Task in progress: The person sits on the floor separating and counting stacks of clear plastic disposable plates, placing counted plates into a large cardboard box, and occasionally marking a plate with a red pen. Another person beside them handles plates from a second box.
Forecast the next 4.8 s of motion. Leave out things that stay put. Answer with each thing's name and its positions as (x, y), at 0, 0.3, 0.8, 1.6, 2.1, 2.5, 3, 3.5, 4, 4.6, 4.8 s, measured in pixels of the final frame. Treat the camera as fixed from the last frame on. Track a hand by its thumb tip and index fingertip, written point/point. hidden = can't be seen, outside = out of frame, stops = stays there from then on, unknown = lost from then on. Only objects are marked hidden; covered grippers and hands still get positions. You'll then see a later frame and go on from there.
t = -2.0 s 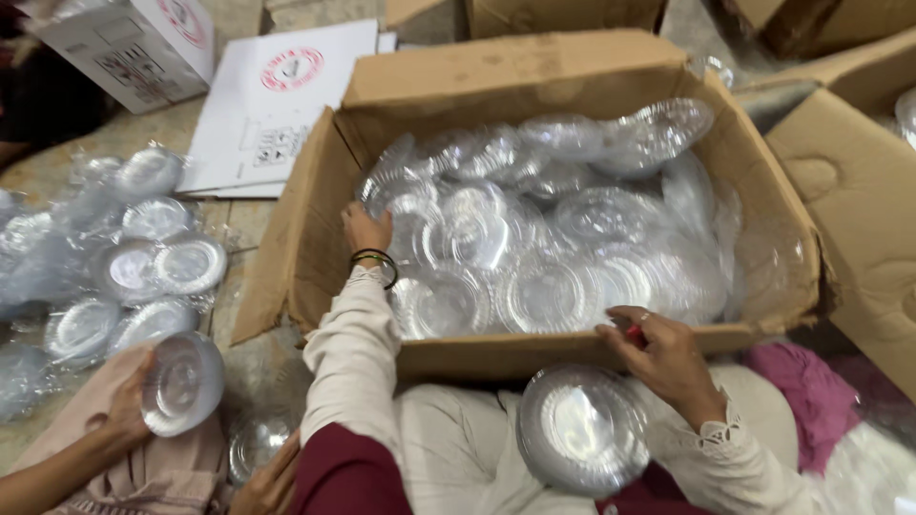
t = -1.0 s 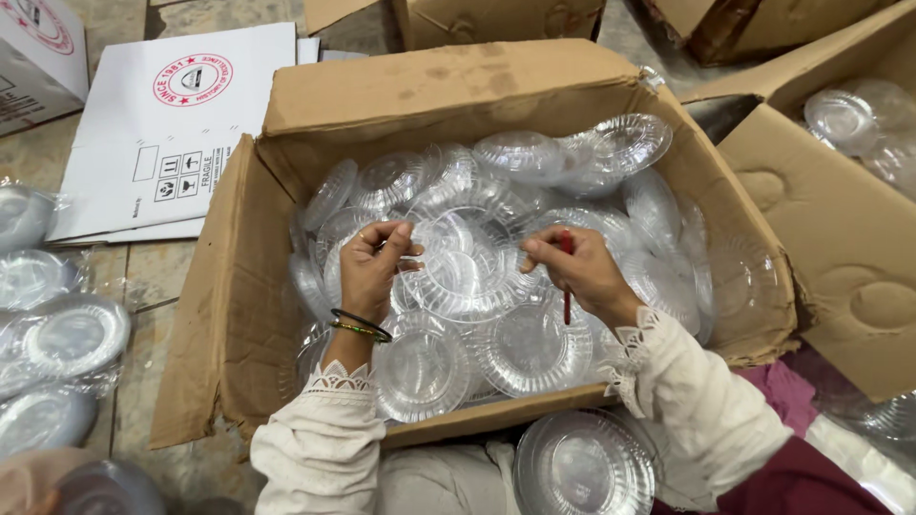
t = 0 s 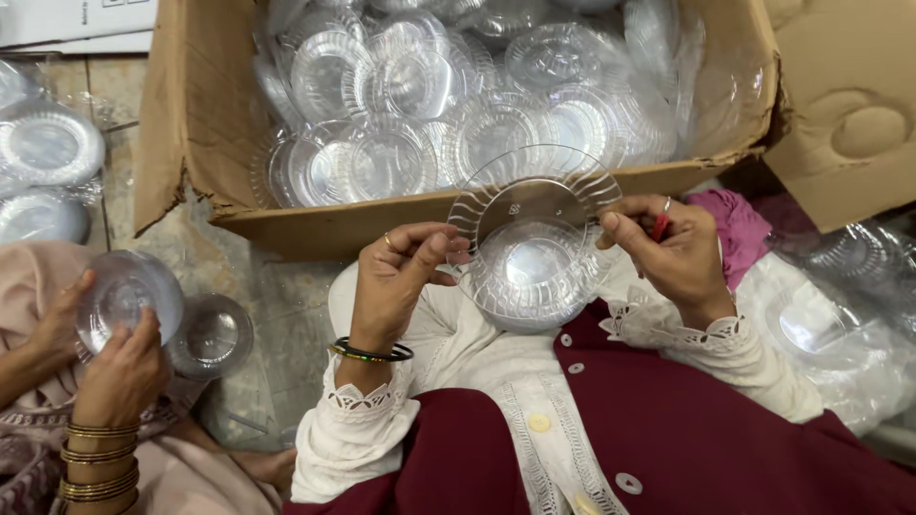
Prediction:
red pen-like tool: (660, 226) (644, 232) (621, 109) (619, 97) (585, 112) (663, 98) (594, 107) (638, 106) (684, 125) (752, 53) (672, 177)
single clear plastic plate: (535, 225) (528, 259) (531, 276) hidden hidden hidden hidden hidden hidden hidden hidden
small bunch of clear plastic plates: hidden hidden hidden hidden hidden hidden hidden hidden (637, 164) (663, 63) (576, 155)
left hand: (435, 242)/(448, 230) (440, 247)/(451, 256) (455, 146)/(432, 116) (461, 155)/(464, 143) (472, 105)/(472, 100) (521, 159)/(535, 163) (525, 167)/(539, 174) (515, 157)/(517, 166) (584, 179)/(620, 164) (603, 104)/(636, 45) (515, 194)/(561, 142)
right hand: (610, 220)/(603, 213) (602, 230)/(595, 229) (584, 129)/(605, 112) (596, 115)/(616, 94) (559, 153)/(562, 129) (634, 108)/(633, 105) (553, 153)/(561, 117) (590, 158)/(596, 121) (666, 168)/(662, 120) (691, 100)/(723, 45) (611, 191)/(638, 159)

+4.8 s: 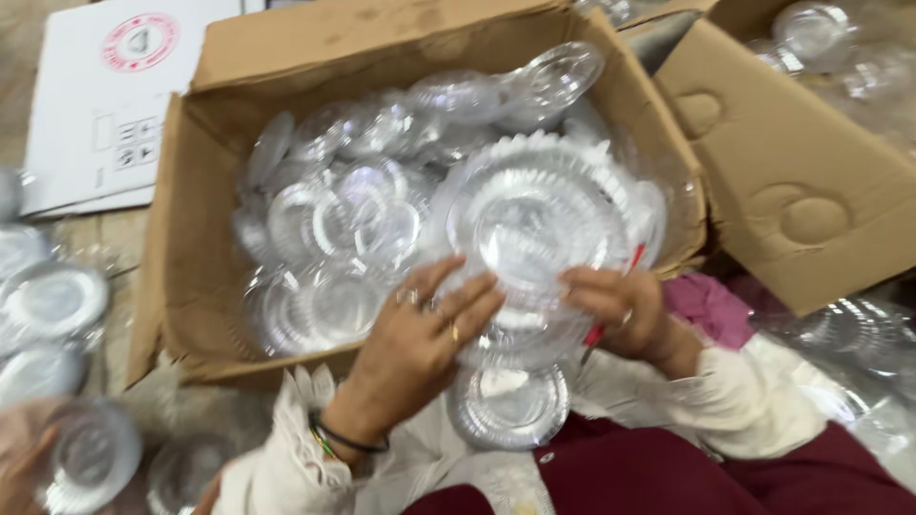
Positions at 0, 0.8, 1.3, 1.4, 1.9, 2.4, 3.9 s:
red pen-like tool: (613, 303) (563, 276) (554, 301) (553, 306) (628, 217) (596, 204) (465, 339)
small bunch of clear plastic plates: (515, 293) (453, 347) (458, 339) (461, 343) (453, 325) (371, 298) (393, 457)
clear plate with scalloped liner: (532, 222) (468, 282) (463, 264) (468, 263) (567, 122) (506, 181) hidden
left hand: (461, 337)/(493, 292) (431, 390)/(397, 335) (394, 338)/(376, 309) (409, 343)/(384, 311) (408, 342)/(393, 316) (329, 325)/(305, 302) (351, 455)/(332, 420)
right hand: (559, 316)/(575, 291) (520, 267)/(524, 252) (523, 268)/(529, 263) (524, 267)/(530, 263) (620, 164)/(629, 167) (565, 167)/(567, 163) (438, 353)/(440, 344)

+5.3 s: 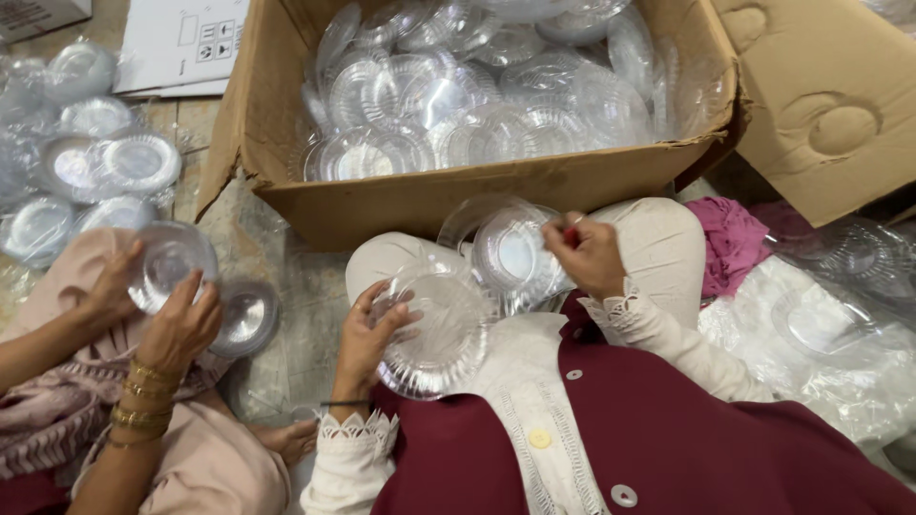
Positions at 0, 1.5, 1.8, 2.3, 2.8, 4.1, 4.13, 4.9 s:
red pen-like tool: (570, 236) (616, 253) (606, 266) (518, 279) (635, 233) (586, 244) (597, 239) (646, 219)
small bunch of clear plastic plates: (429, 326) (410, 328) (403, 320) (448, 329) (419, 320) (468, 293) (467, 285) (418, 259)
single clear plastic plate: (497, 255) (537, 219) (543, 230) (528, 247) hidden hidden hidden hidden
single clear plastic plate: hidden hidden hidden hidden (545, 215) (522, 252) (522, 252) hidden
single clear plastic plate: hidden hidden hidden hidden hidden (498, 269) (507, 259) (549, 222)
left hand: (399, 309)/(389, 282) (369, 300)/(366, 284) (354, 296)/(350, 281) (412, 289)/(413, 273) (381, 292)/(376, 277) (409, 264)/(411, 263) (405, 265)/(407, 263) (356, 255)/(360, 253)
right hand: (545, 230)/(547, 237) (604, 210)/(602, 214) (579, 261)/(578, 245) (502, 290)/(507, 285) (604, 222)/(608, 222) (558, 244)/(558, 246) (567, 237)/(566, 239) (617, 214)/(623, 212)

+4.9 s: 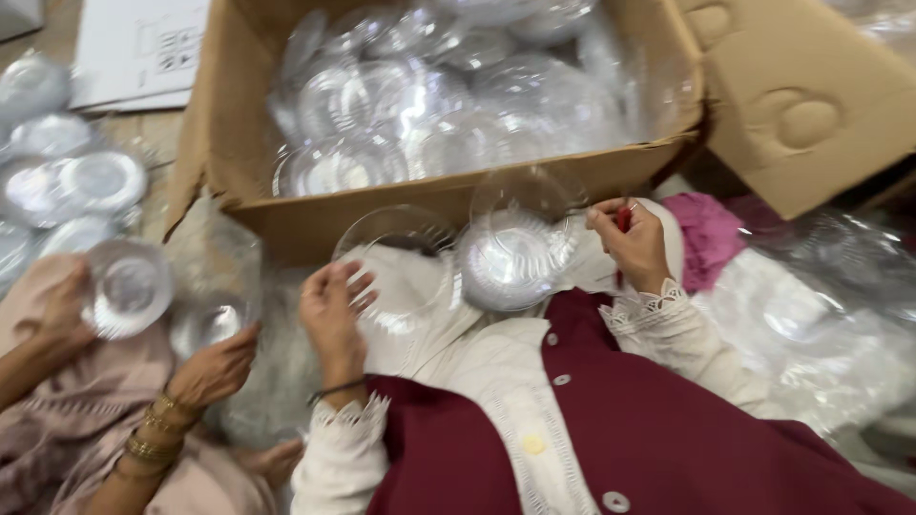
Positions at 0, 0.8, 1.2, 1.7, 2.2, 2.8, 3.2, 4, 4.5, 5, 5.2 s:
red pen-like tool: (624, 217) (612, 240) (574, 254) (554, 296) (544, 260) (472, 295) (457, 275) (403, 222) (561, 139) (554, 147) (532, 135)
thick stack of clear plastic plates: (511, 260) (511, 260) (510, 266) (508, 299) (472, 281) (404, 337) (384, 305) (321, 351) (277, 365) stops
large open cardboard box: (451, 93) (451, 93) (451, 93) (451, 93) (451, 93) (451, 93) (451, 93) (451, 93) (451, 93) (431, 92) (417, 99)
left hand: (336, 269)/(340, 266) (421, 212)/(432, 242) (476, 234)/(486, 252) (490, 333)/(462, 293) (458, 310)/(453, 279) (399, 355)/(342, 316) (409, 341)/(341, 300) (331, 368)/(328, 374) (315, 347)/(263, 382) (391, 198)/(361, 148) (395, 199)/(365, 150)
right hand: (595, 214)/(602, 212) (582, 217)/(576, 213) (545, 269)/(569, 237) (540, 310)/(545, 262) (522, 296)/(521, 230) (464, 319)/(417, 265) (437, 302)/(407, 240) (385, 258)/(379, 213) (534, 172)/(547, 133) (519, 165)/(538, 141) (513, 159)/(532, 132)

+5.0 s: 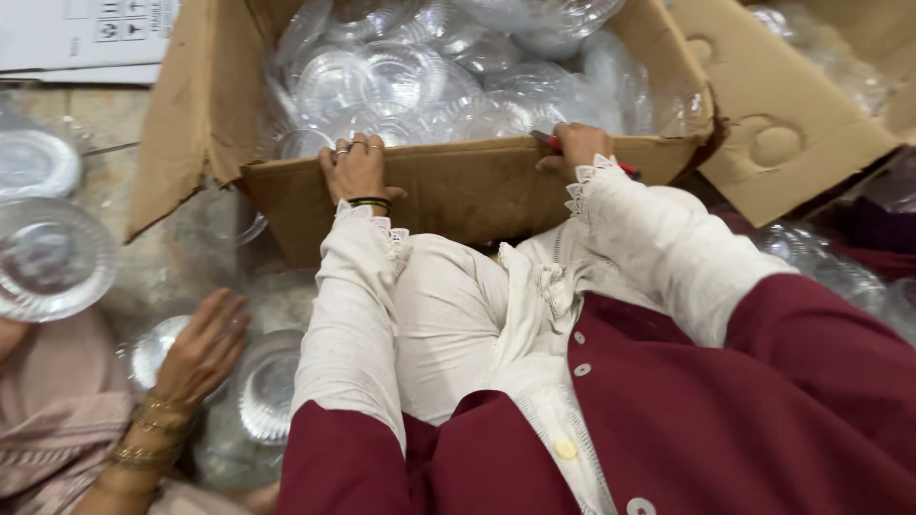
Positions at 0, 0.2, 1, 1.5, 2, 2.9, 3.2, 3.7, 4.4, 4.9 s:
red pen-like tool: (572, 150) (549, 137) (706, 139) outside (830, 274) hidden hidden hidden hidden hidden
large open cardboard box: (458, 86) (441, 92) (424, 109) (404, 99) (421, 110) (461, 73) stops
left hand: (400, 196)/(372, 140) (404, 197)/(377, 143) (380, 238)/(347, 218) (389, 213)/(365, 185) (376, 217)/(351, 193) (414, 181)/(376, 169) (492, 86)/(480, 69) (446, 82)/(438, 72) (474, 93)/(465, 86) (499, 101)/(492, 93)
right hand: (536, 167)/(556, 144) (533, 160)/(552, 134) (660, 130)/(689, 119) (890, 139)/outside (805, 268)/(830, 279) (740, 212)/(754, 222) (577, 73)/(607, 29) (585, 79)/(600, 51) outside/(669, 7) (564, 16)/(586, 35)

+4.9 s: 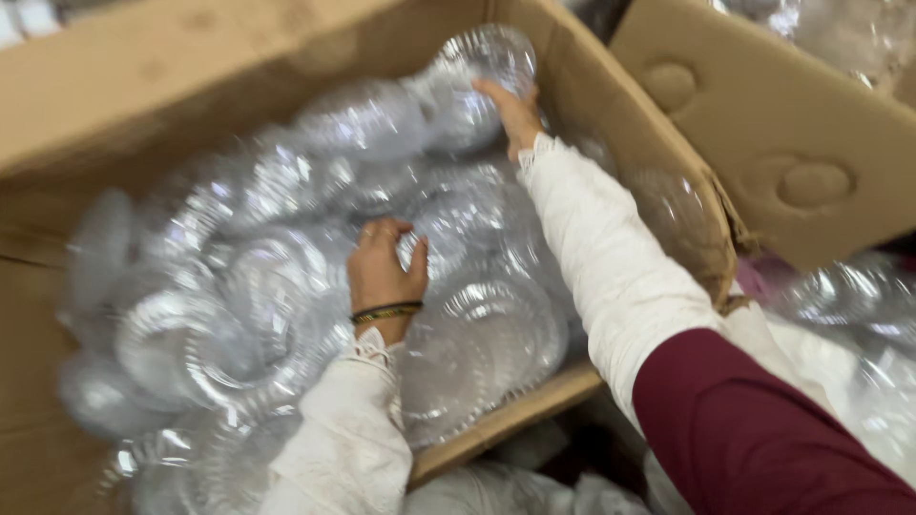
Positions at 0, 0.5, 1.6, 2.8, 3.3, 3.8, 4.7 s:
short stack of clear plastic plates: (475, 83) (443, 112) (628, 133) outside outside outside hidden
thin stack of clear plastic plates: hidden hidden hidden (551, 239) (533, 269) (503, 316) (423, 348)
left hand: (420, 240)/(407, 231) (437, 243)/(423, 234) (362, 244)/(347, 236) (461, 289)/(427, 250) (452, 305)/(431, 281) (439, 342)/(423, 297) (387, 340)/(381, 300)
right hand: (473, 73)/(511, 71) (462, 77)/(494, 66) (655, 149)/(663, 102) (587, 238)/(577, 191) (592, 255)/(569, 229) (513, 326)/(467, 273) (468, 344)/(418, 301)

